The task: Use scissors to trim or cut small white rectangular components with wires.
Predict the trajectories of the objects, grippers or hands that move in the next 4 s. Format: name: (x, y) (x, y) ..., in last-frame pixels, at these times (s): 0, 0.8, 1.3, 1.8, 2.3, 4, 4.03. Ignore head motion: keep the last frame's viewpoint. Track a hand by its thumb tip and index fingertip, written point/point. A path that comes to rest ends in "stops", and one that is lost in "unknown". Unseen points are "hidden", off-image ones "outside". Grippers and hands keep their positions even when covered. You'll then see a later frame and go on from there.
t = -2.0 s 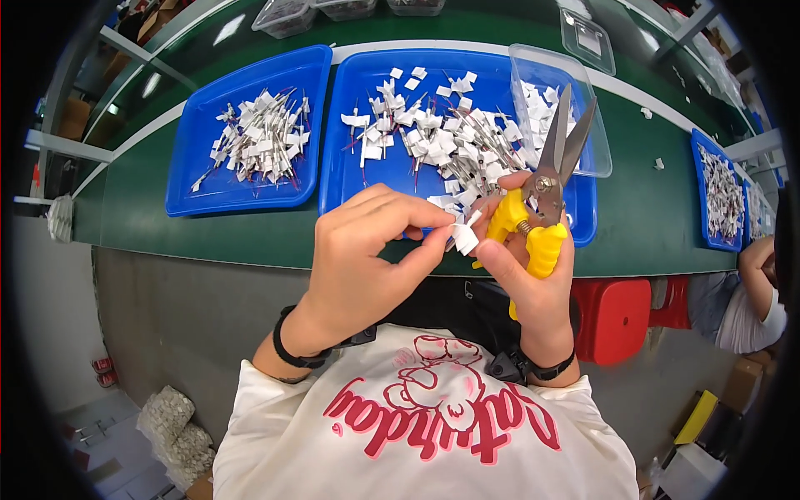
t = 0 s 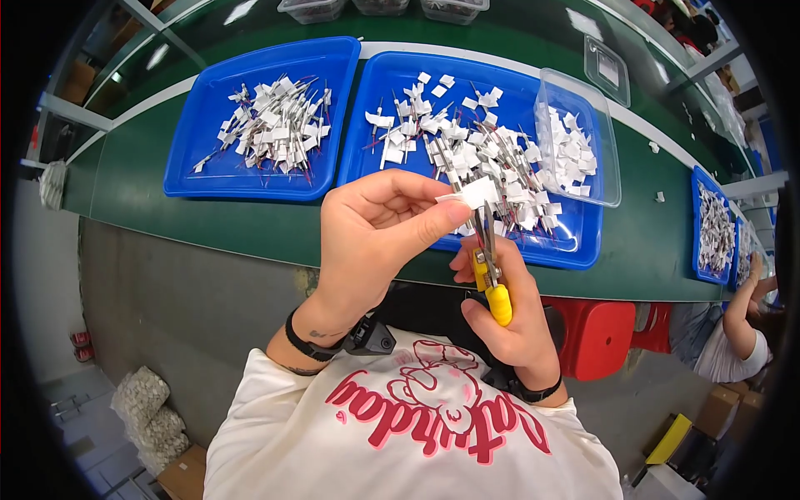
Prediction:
white tabbed wire component: (475, 195) (476, 201) (475, 203) (471, 206) (467, 210) hidden hidden
white tabbed wire component: (379, 120) (379, 120) (379, 120) (379, 120) (379, 120) (453, 179) (461, 185)
left hand: (455, 213)/(449, 190) (464, 215)/(462, 196) (463, 218)/(462, 201) unknown

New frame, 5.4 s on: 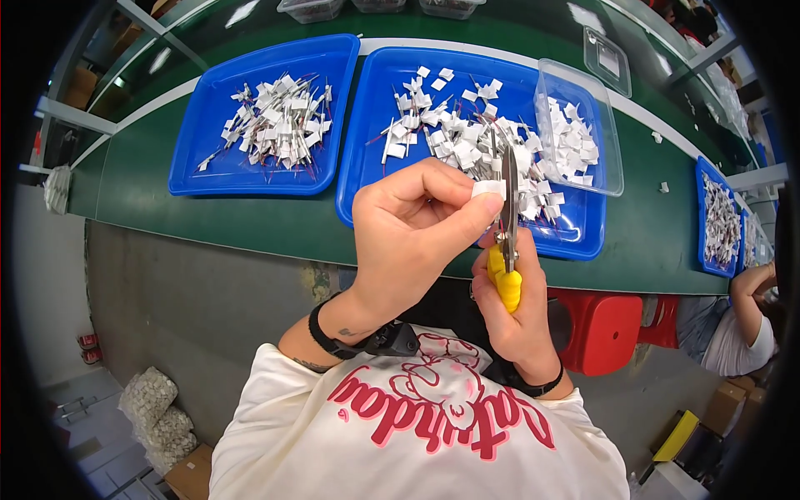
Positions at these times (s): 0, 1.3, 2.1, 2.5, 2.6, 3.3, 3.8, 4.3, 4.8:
yellow-handled scissors: (506, 237) (538, 226) (552, 236) (540, 233) (537, 230) (493, 251) (492, 252) (505, 240) (513, 232)
white tabbed wire component: hidden (461, 211) (487, 251) (480, 254) (475, 234) (473, 202) (474, 205) (418, 170) hidden
left hand: (488, 204)/(476, 206) (446, 221)/(433, 180) (481, 256)/(477, 239) (477, 265)/(479, 239) (467, 240)/(468, 213) (465, 213)/(460, 190) (467, 214)/(463, 195) (411, 172)/(407, 155) (388, 132)/(387, 114)
right hand: (478, 282)/(486, 237) (480, 269)/(506, 210) (495, 261)/(520, 213) (489, 263)/(511, 213) (487, 269)/(507, 212) (468, 289)/(471, 235) (468, 283)/(471, 242) (472, 289)/(477, 229) (480, 287)/(480, 215)

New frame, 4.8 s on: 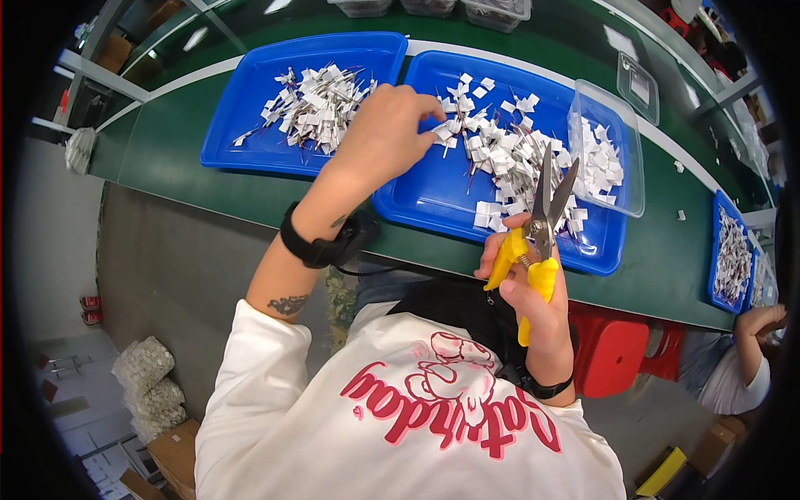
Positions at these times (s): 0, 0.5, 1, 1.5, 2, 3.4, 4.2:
yellow-handled scissors: (539, 237) (556, 231) (569, 232) (560, 240) (548, 245) (518, 258) (517, 250)
white tabbed wire component: hidden (479, 206) (511, 253) (509, 253) (498, 255) (509, 211) (505, 208)
left hand: (428, 131)/(429, 114) (474, 222)/(480, 191) (494, 265)/(518, 240) (490, 264)/(499, 240) (484, 273)/(485, 252) (497, 225)/(492, 208) (494, 217)/(492, 203)
right hand: (502, 287)/(509, 219) (501, 267)/(528, 212) (509, 258)/(545, 209) (513, 261)/(538, 214) (504, 264)/(523, 219) (496, 288)/(502, 240) (482, 282)/(499, 243)

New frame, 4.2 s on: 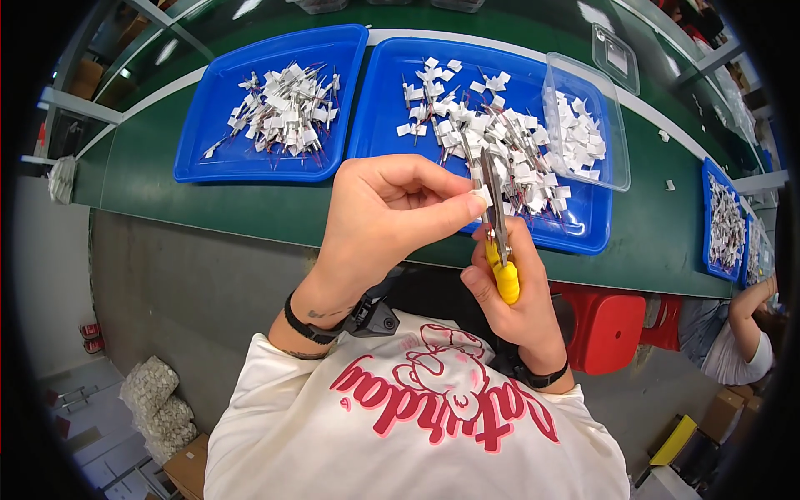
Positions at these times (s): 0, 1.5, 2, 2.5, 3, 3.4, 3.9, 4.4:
yellow-handled scissors: (499, 237) (529, 227) (527, 229) (548, 221) (559, 220) (565, 207) (553, 217) (568, 220)
white tabbed wire component: (420, 112) (420, 112) (422, 112) (460, 172) (507, 244) (513, 248) (504, 229) (502, 240)
left hand: (469, 207)/(466, 191) (415, 123)/(410, 111) (419, 115)/(406, 109) (447, 175)/(431, 166) (477, 250)/(465, 239) (474, 245)/(470, 242) (471, 242)/(461, 182) (484, 250)/(483, 231)
right hand: (464, 273)/(480, 231) (490, 279)/(500, 211) (488, 281)/(498, 213) (494, 261)/(517, 203) (494, 254)/(527, 196) (518, 238)/(531, 190) (503, 254)/(515, 201) (501, 243)/(533, 195)

